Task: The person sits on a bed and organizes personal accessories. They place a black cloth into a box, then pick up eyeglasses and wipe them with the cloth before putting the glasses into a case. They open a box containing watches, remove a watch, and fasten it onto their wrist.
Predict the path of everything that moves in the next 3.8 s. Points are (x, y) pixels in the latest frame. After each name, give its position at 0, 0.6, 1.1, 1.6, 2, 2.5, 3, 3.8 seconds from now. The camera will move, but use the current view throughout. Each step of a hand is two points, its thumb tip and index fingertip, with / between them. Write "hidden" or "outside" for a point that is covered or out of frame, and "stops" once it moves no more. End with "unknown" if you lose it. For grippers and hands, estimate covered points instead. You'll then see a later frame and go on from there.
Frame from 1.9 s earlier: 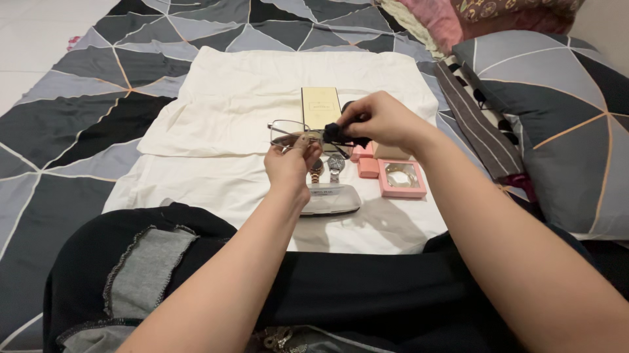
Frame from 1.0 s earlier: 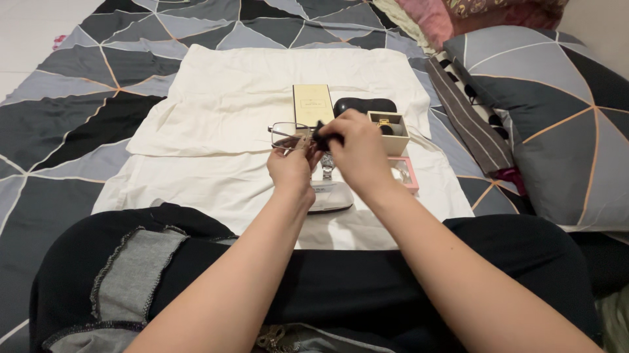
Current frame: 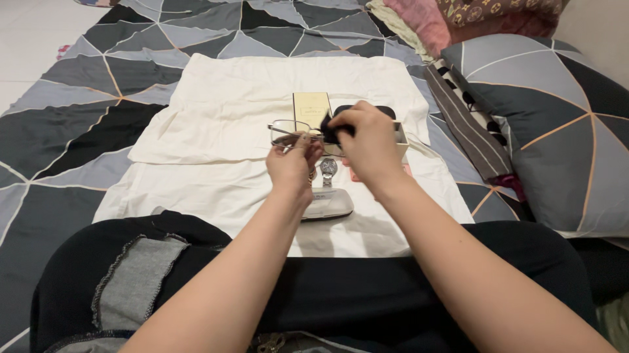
metal-framed eyeglasses: (307, 134) (304, 134) (301, 132) (301, 132) (298, 133) (287, 133) (299, 132) (299, 134)
black cleaning cloth: (333, 128) (321, 132) (320, 133) (313, 129) (310, 137) (287, 143) (327, 142) (314, 130)
right hand: (340, 131)/(331, 123) (333, 129)/(323, 126) (333, 133)/(320, 127) (327, 130)/(315, 123) (322, 135)/(311, 128) (300, 140)/(290, 136) (340, 144)/(330, 137) (327, 127)/(313, 117)

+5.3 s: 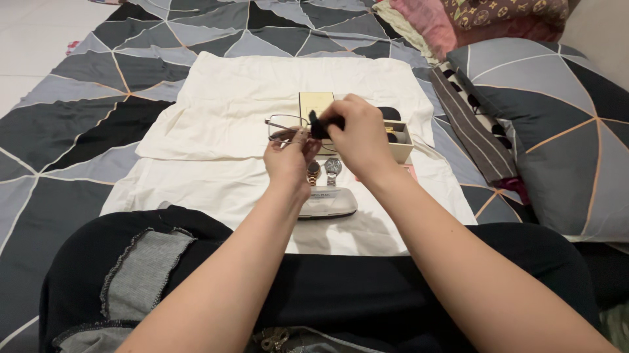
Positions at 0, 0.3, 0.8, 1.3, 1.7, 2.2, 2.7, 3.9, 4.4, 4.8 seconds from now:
metal-framed eyeglasses: (305, 130) (299, 127) (301, 131) (301, 128) (306, 131) (324, 125) (324, 132) (314, 128) (336, 110) (341, 115)
black cleaning cloth: (322, 126) (344, 123) (312, 124) (310, 123) (315, 127) (335, 131) (340, 132) (379, 213) (384, 218) (384, 218)
left hand: (304, 129)/(299, 130) (292, 125)/(288, 127) (302, 131)/(298, 130) (307, 132)/(303, 129) (307, 129)/(302, 130) (317, 129)/(316, 124) (322, 130)/(326, 124) (309, 134)/(308, 129) (323, 118)/(325, 113) (324, 130)/(327, 124)
right hand: (332, 126)/(326, 118) (354, 128)/(348, 119) (325, 123)/(318, 116) (321, 121)/(313, 113) (325, 126)/(320, 116) (347, 126)/(342, 119) (352, 128)/(347, 127) (373, 218)/(380, 202) (355, 156)/(336, 152) (368, 152)/(353, 143)

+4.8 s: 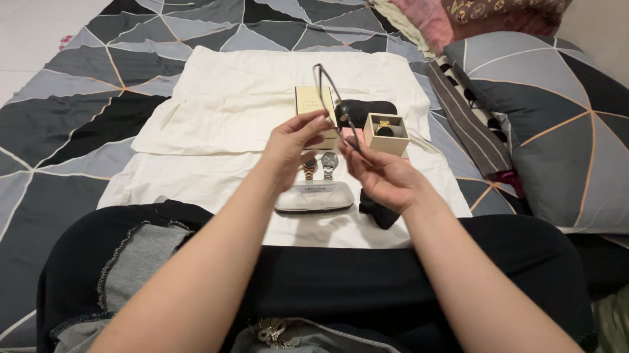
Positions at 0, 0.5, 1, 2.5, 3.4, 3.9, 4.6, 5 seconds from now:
metal-framed eyeglasses: (337, 110) (360, 133) (357, 135) (315, 142) (312, 157) (304, 156) (327, 153) (325, 127)
translucent glasses case: (314, 197) (318, 196) (316, 174) (312, 151) (314, 145) (321, 138) (329, 143) (327, 127)
left hand: (320, 125)/(323, 119) (302, 221)/(301, 171) (305, 183)/(295, 157) (270, 117)/(290, 137) (268, 110)/(293, 128) (280, 105)/(301, 121) (281, 107)/(307, 123) (277, 105)/(305, 111)
right hand: (364, 147)/(349, 138) (386, 159)/(375, 156) (381, 163)/(372, 157) (370, 145)/(359, 139) (350, 145)/(340, 138) (323, 147)/(303, 138) (388, 110)/(359, 116) (389, 118)/(362, 108)

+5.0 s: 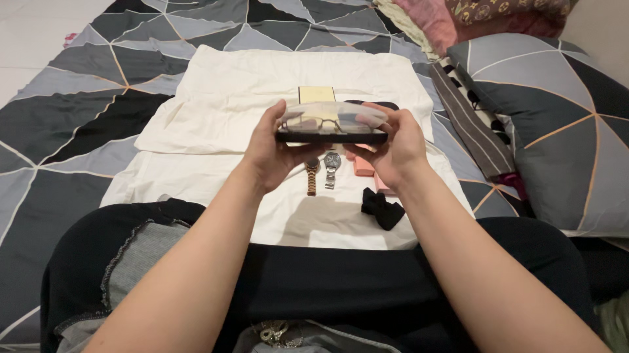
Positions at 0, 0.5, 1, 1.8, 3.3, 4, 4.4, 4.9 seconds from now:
metal-framed eyeglasses: (327, 125) (330, 127) (332, 136) (332, 145) (280, 110) stops
translucent glasses case: (330, 124) (330, 124) (332, 131) (332, 140) (280, 113) stops
left hand: (280, 102)/(307, 109) (292, 116)/(287, 101) (310, 124)/(289, 111) (318, 139)/(292, 139) (286, 125)/(261, 120) (287, 129)/(268, 124) (288, 130)/(269, 129) (284, 133)/(264, 131)
right hand: (391, 116)/(365, 105) (370, 125)/(376, 105) (366, 128)/(365, 117) (343, 133)/(343, 129) (292, 152)/(297, 130) (284, 144)/(284, 129) (284, 148)/(284, 134) (286, 145)/(284, 134)

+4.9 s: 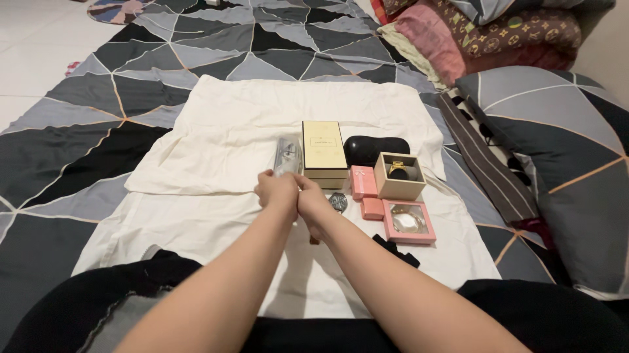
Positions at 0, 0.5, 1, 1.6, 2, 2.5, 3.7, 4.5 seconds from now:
cream box lid: (323, 145) (323, 145) (323, 145) (323, 145) (323, 145) (323, 145) (257, 153) (262, 151)
cream box with black interior: (326, 181) (326, 181) (326, 181) (326, 181) (326, 181) (326, 181) (250, 199) (254, 205)
rose-gold watch with dark dial: (313, 235) (313, 235) (313, 235) (313, 235) (315, 227) (299, 260) stops
silver metal watch: (337, 203) (337, 203) (337, 203) (337, 203) (331, 221) (328, 274) stops
left hand: (289, 176)/(268, 173) (295, 206)/(294, 203) (189, 157)/(206, 168) (317, 207)/(301, 181) (314, 211)/(316, 202) (304, 199)/(299, 188) (239, 171)/(240, 165) (246, 170)/(242, 163)
right hand: (291, 190)/(289, 176) (339, 226)/(328, 215) (482, 187)/(475, 191) (345, 212)/(346, 179) (327, 227)/(324, 205) (332, 199)/(331, 191) (274, 180)/(276, 172) (280, 178)/(281, 166)

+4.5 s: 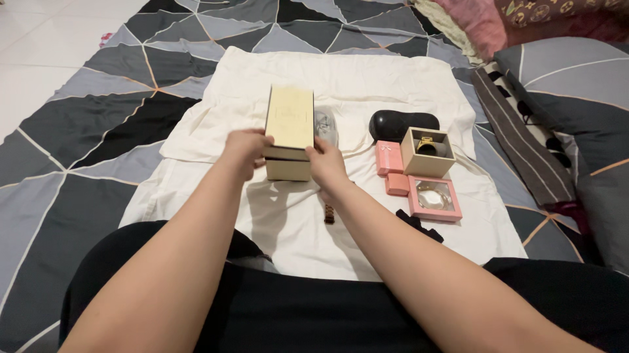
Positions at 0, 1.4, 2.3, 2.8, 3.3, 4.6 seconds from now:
cream box lid: (291, 119) (240, 166) stops
dark green sports watch: hidden (300, 141) (377, 189) (373, 198) stops
gold metal watch: hidden hidden (294, 140) (294, 140) (293, 147) (320, 131)
left hand: (274, 139)/(269, 132) (291, 148)/(290, 141) (359, 191)/(358, 189) (355, 196)/(358, 190) (292, 134)/(289, 131) (324, 141)/(316, 129)
right hand: (306, 147)/(308, 136) (359, 170)/(358, 162) (390, 191)/(381, 182) (386, 198)/(375, 189) (334, 154)/(329, 146) (349, 140)/(338, 144)

